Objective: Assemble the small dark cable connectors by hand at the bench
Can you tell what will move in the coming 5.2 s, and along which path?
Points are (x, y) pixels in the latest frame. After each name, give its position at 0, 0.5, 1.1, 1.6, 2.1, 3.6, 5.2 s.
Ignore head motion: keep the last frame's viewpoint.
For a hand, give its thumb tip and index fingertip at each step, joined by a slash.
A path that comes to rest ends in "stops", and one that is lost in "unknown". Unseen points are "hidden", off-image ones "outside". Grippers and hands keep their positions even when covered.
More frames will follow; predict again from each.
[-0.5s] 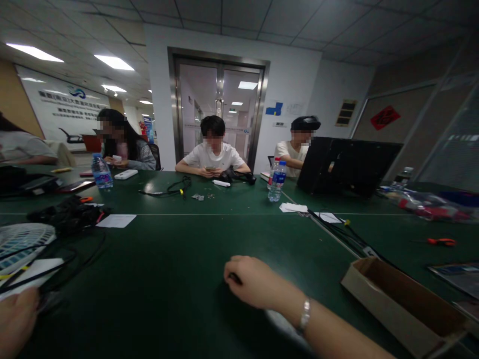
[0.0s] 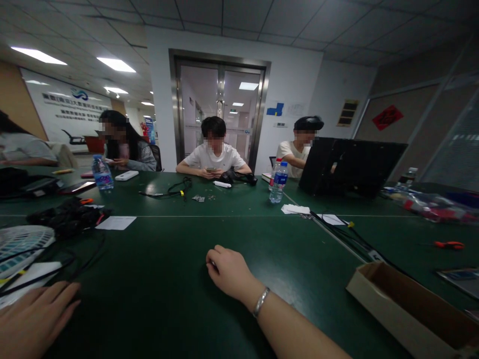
small black connector with metal plug: (215, 265) (220, 257) (220, 251) (221, 245) (216, 244) (216, 243) (219, 245)
open brown cardboard box: (408, 308) (408, 308) (408, 308) (408, 308) (408, 308) (408, 308) (318, 228)
right hand: (211, 267)/(208, 266) (210, 263)/(211, 243) (219, 258)/(212, 241) (220, 237)/(220, 237) (221, 242)/(220, 239) (220, 240)/(219, 238) (307, 230)/(302, 228)

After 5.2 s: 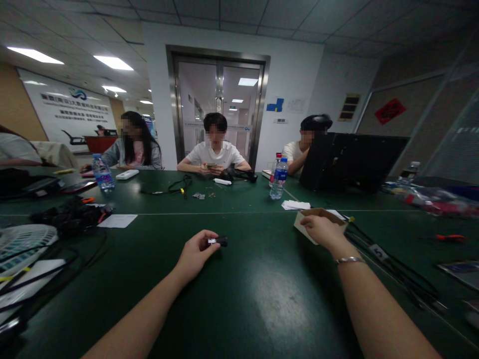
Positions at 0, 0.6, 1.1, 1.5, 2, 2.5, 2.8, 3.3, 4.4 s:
open brown cardboard box: (318, 222) (304, 211) (295, 207) stops
right hand: (307, 225)/(302, 223) (310, 223)/(312, 226) (237, 243)/(235, 227) (218, 254)/(212, 241) (220, 252)/(221, 243) (220, 254)/(218, 239) (221, 252)/(219, 245) stops

